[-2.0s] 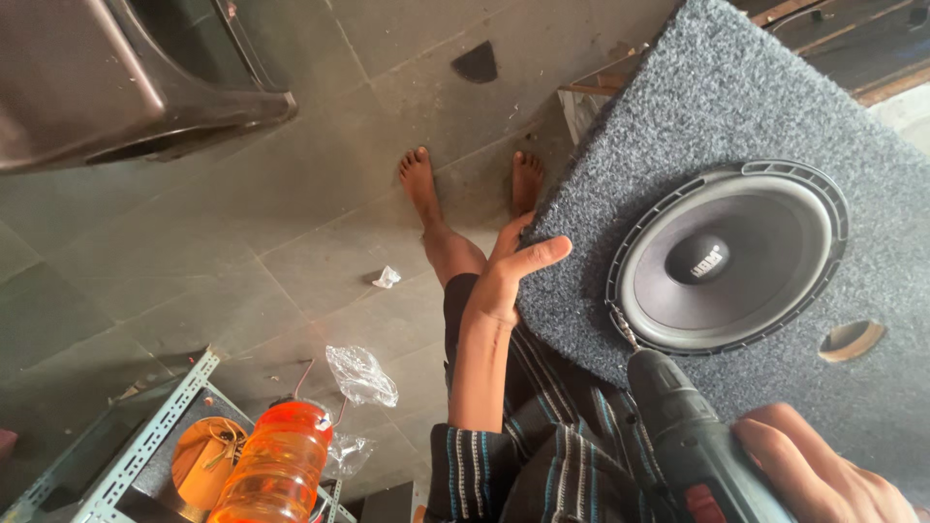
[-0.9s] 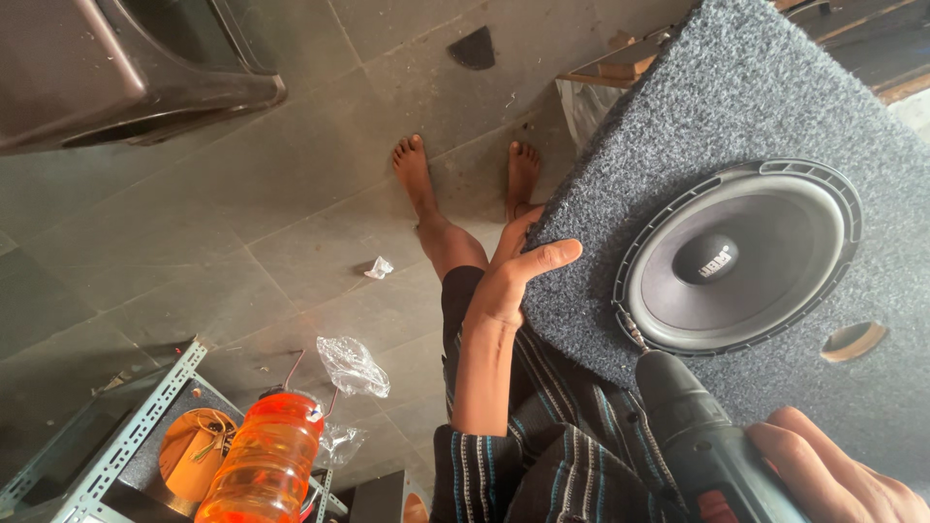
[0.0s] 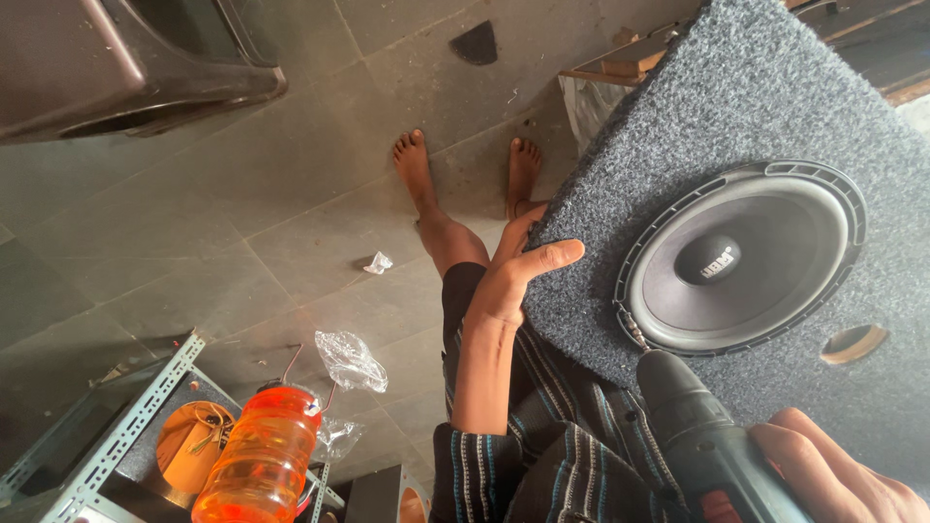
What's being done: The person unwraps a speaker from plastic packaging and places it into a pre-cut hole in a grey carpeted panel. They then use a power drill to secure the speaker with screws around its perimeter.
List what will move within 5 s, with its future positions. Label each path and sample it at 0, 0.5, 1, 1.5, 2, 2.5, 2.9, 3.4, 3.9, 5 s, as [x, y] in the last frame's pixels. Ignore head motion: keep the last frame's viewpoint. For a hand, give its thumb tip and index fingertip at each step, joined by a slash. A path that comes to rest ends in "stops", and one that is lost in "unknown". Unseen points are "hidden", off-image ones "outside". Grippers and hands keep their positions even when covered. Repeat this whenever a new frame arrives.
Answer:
cordless power drill: [716, 458] [720, 461] [719, 463] [725, 467] [726, 471] [729, 474] [731, 476] [735, 478] [733, 476] [709, 454]
left hand: [570, 250]/[580, 214] [569, 252]/[578, 213] [567, 253]/[568, 211] [570, 257]/[575, 218] [572, 259]/[574, 218] [574, 261]/[574, 218] [576, 262]/[582, 221] [577, 264]/[579, 217] [579, 259]/[574, 213] [589, 303]/[515, 226]
right hand: [713, 471]/[747, 458] [715, 475]/[753, 461] [717, 471]/[756, 460] [719, 485]/[756, 465] [723, 486]/[760, 462] [726, 486]/[765, 467] [727, 498]/[767, 467] [730, 494]/[767, 466] [729, 493]/[765, 456] [736, 467]/[714, 367]

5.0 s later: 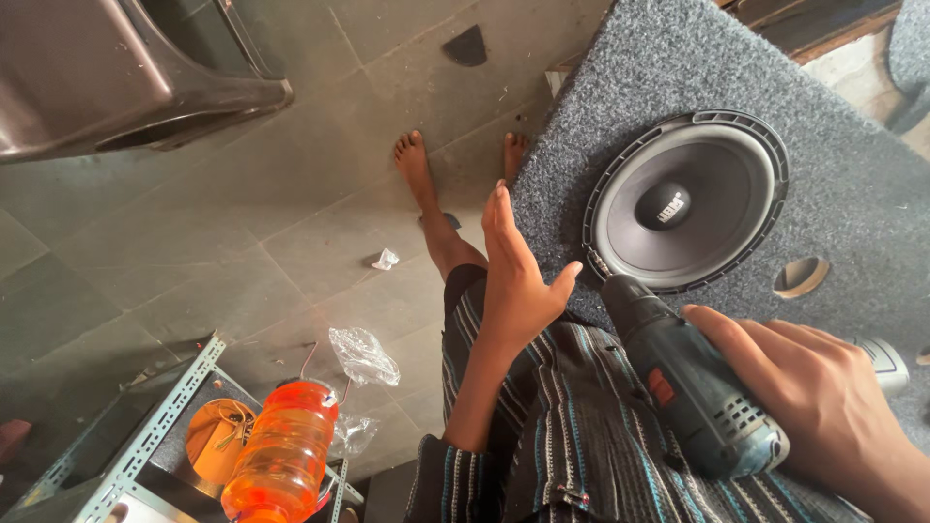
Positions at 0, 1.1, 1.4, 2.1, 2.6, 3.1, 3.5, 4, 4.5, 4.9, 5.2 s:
cordless power drill: [695, 385] [693, 397] [680, 404] [659, 404] [668, 382] [830, 389] [911, 435] outside outside outside hidden
small black screw: hidden hidden hidden hidden [562, 241] [548, 243] [532, 235] [589, 244] [650, 254] [644, 248] [640, 263]
left hand: [577, 261]/[501, 188] [587, 258]/[588, 236] [580, 252]/[583, 248] [575, 252]/[579, 240] [561, 246]/[563, 236] [541, 247]/[541, 233] [517, 232]/[521, 223] [602, 244]/[613, 228] [635, 259]/[644, 250] [636, 254]/[640, 247] [651, 289]/[647, 288]
right hand: [722, 397]/[693, 302] [747, 462]/[731, 470] [732, 461]/[701, 450] [711, 433]/[671, 449] [709, 442]/[654, 466] [727, 447]/[698, 427] unknown

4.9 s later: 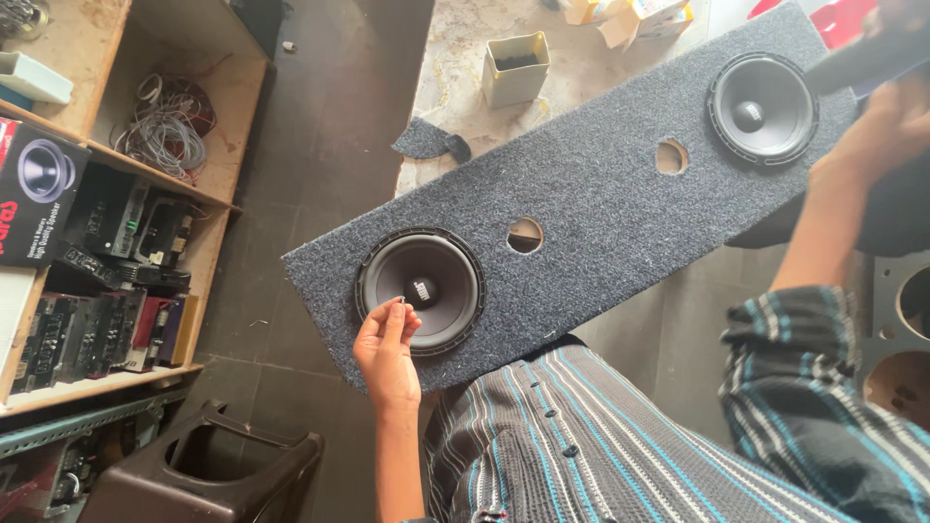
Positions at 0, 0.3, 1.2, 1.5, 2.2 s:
small black screw: [400, 299] [406, 307] [428, 329] [427, 336] [440, 329]
left hand: [397, 308]/[401, 301] [433, 307]/[439, 306] [426, 331]/[427, 327] [424, 339]/[426, 335] [403, 360]/[406, 356]
right hand: [876, 87]/[906, 66] [536, 266]/[529, 247] [434, 338]/[436, 328] [433, 348]/[431, 339] [445, 341]/[443, 331]

